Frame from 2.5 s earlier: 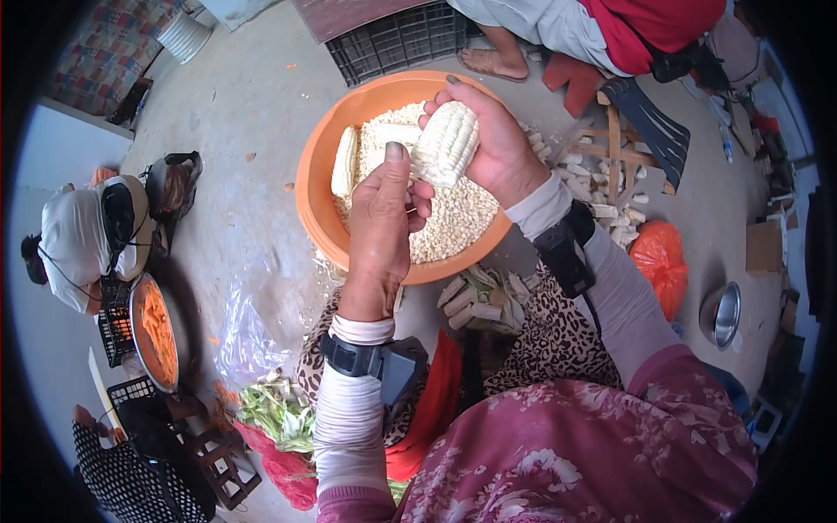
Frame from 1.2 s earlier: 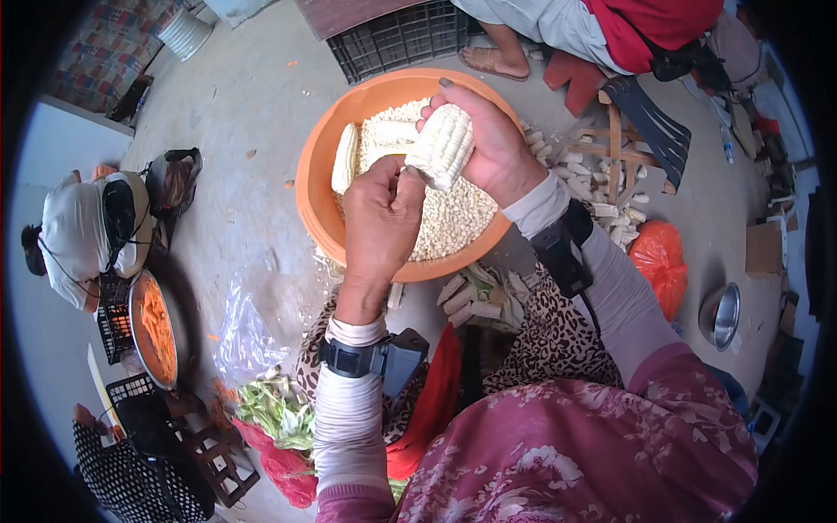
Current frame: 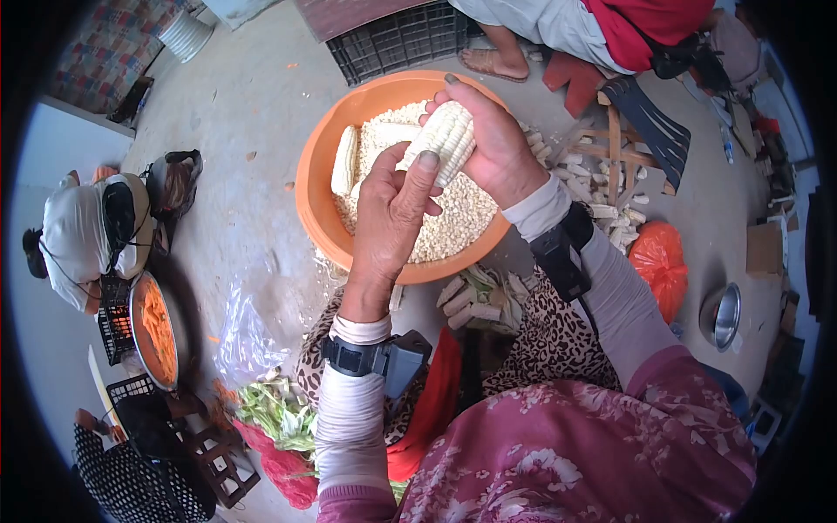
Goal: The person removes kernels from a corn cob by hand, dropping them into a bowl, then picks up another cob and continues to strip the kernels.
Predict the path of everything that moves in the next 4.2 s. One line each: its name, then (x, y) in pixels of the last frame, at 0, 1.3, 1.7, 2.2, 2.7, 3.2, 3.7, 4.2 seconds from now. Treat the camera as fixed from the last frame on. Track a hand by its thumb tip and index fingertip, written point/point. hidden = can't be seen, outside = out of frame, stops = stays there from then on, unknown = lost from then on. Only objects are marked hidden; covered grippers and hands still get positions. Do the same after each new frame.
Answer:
left hand: (426, 150)/(425, 155) (417, 151)/(430, 180) (435, 159)/(434, 188) (406, 148)/(433, 172) (421, 148)/(432, 177) (442, 160)/(421, 162) (407, 144)/(429, 177) (410, 138)/(428, 163)
right hand: (453, 83)/(442, 99) (439, 94)/(424, 104) (437, 94)/(424, 105) (447, 87)/(431, 96) (446, 86)/(432, 94) (441, 87)/(428, 99) (446, 85)/(433, 94) (433, 97)/(425, 101)

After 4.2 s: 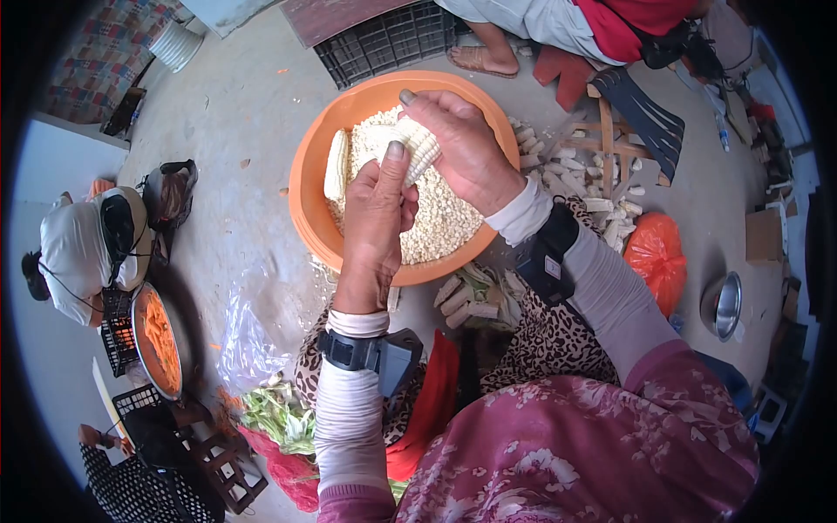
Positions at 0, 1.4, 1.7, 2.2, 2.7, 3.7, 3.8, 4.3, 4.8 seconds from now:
left hand: (392, 143)/(412, 166) (420, 174)/(422, 187) (375, 162)/(376, 176) (403, 149)/(411, 168) (358, 144)/(402, 159) (373, 145)/(403, 161) (389, 147)/(407, 167) (388, 155)/(409, 169) (404, 154)/(415, 167)
right hand: (414, 100)/(407, 104) (424, 85)/(416, 92) (420, 87)/(415, 93) (411, 99)/(404, 100) (416, 90)/(410, 97) (413, 95)/(406, 100) (408, 101)/(403, 102) (414, 94)/(407, 97) (412, 92)/(407, 96)

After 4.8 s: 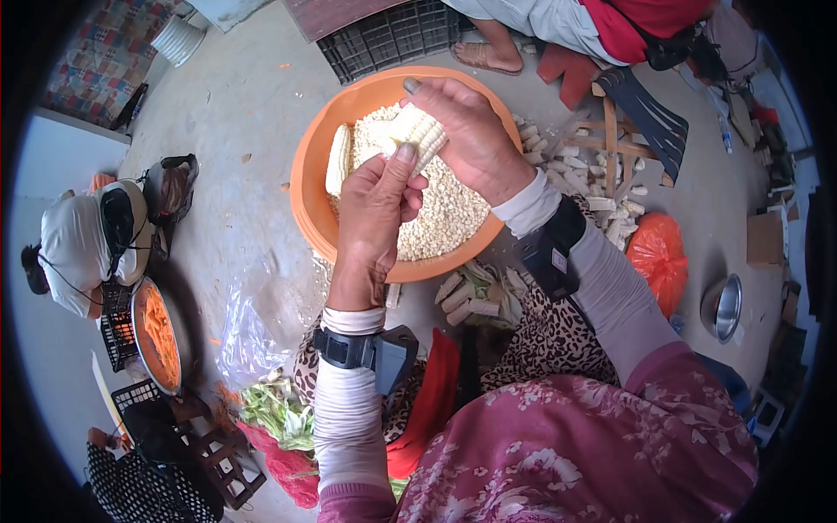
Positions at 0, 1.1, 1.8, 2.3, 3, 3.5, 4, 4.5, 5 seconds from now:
short white corn cob: (416, 139) (418, 138) (417, 140) (416, 139) (421, 141) (429, 137) (432, 128) (427, 133) (424, 139)
left hand: (408, 149)/(419, 163) (391, 149)/(413, 153) (404, 151)/(417, 158) (401, 167)/(412, 157) (388, 144)/(421, 154) (397, 143)/(433, 155) (390, 146)/(427, 153) (384, 146)/(420, 149) (379, 138)/(421, 149)
right hand: (418, 86)/(412, 90) (417, 87)/(412, 87) (414, 88)/(410, 87) (416, 88)/(410, 88) (418, 89)/(409, 88) (425, 78)/(420, 87) (435, 74)/(420, 83) (431, 77)/(417, 85) (422, 82)/(410, 92)

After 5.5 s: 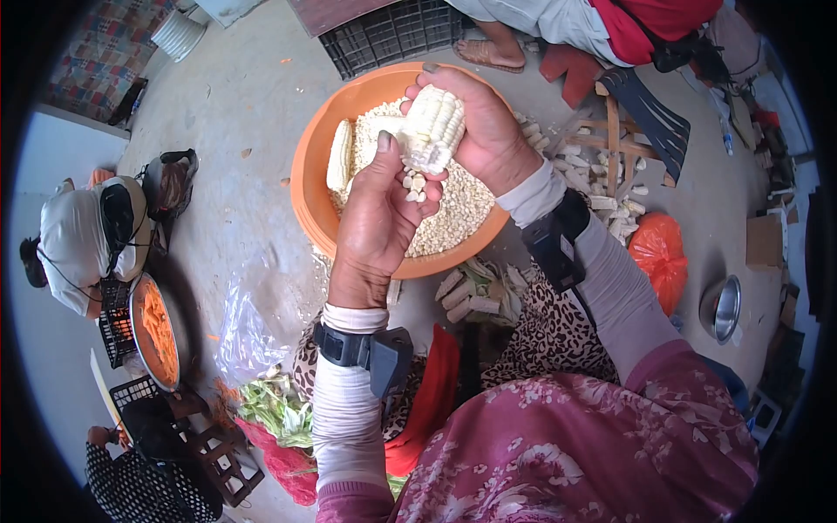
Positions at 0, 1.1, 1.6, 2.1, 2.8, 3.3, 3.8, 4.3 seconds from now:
right hand: (434, 73)/(423, 82) (422, 81)/(414, 95) (424, 85)/(413, 95) (423, 84)/(413, 93) (423, 88)/(420, 96) (425, 83)/(419, 92) stops

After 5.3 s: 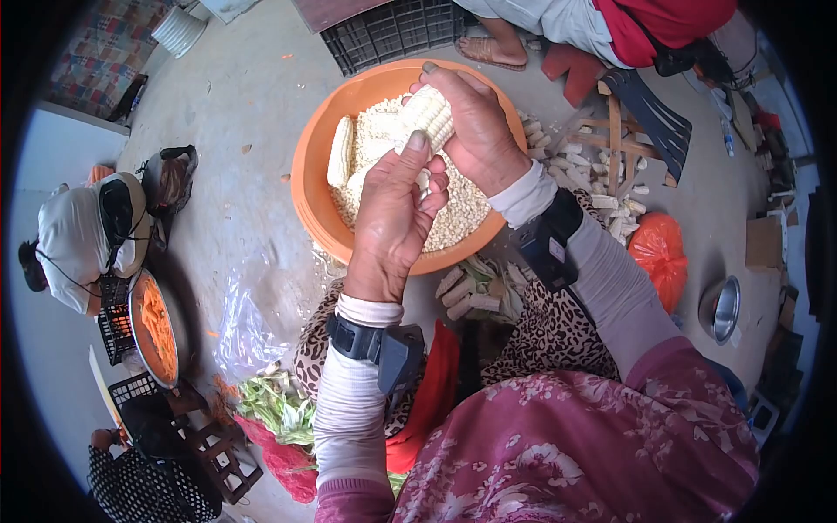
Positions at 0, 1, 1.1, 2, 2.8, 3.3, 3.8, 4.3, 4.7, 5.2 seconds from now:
short white corn cob: (425, 122) (425, 123) (425, 124) (431, 127) (409, 128) (413, 131) (422, 134) (429, 128) (417, 133) (425, 129)
left hand: (418, 139)/(430, 136) (419, 132)/(427, 139) (431, 134)/(432, 143) (422, 135)/(437, 147) (380, 126)/(409, 134) (384, 123)/(417, 133) (414, 133)/(432, 148) (397, 126)/(429, 127) (415, 132)/(428, 149) (407, 127)/(426, 136)
right hand: (434, 74)/(425, 80) (431, 70)/(425, 80) (430, 71)/(426, 81) (437, 72)/(425, 82) (421, 74)/(404, 76) (406, 76)/(407, 75) (411, 80)/(412, 86) (423, 74)/(418, 78) (410, 81)/(407, 84) (417, 78)/(412, 82)

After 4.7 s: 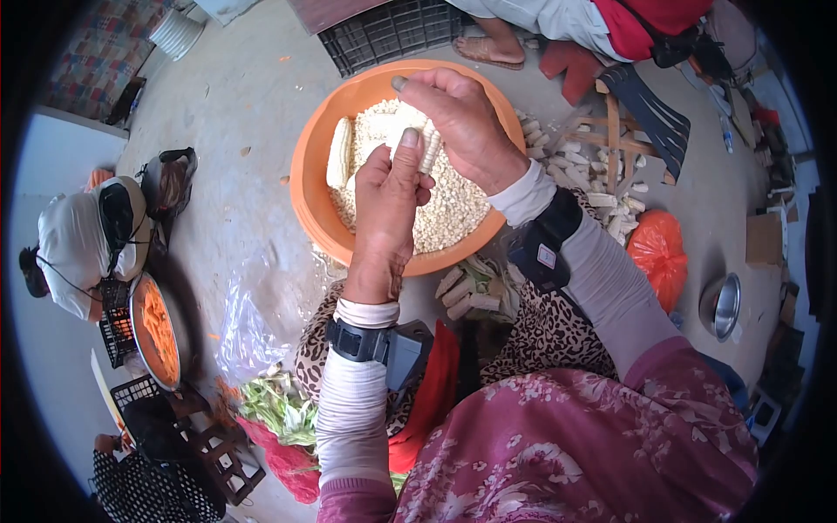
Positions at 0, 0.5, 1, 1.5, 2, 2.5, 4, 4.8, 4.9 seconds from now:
left hand: (411, 135)/(424, 151) (403, 131)/(422, 138) (419, 138)/(426, 137) (410, 156)/(424, 147) (411, 157)/(424, 146) (416, 161)/(424, 142) (406, 131)/(430, 137) (419, 165)/(426, 143) (418, 163)/(426, 143)

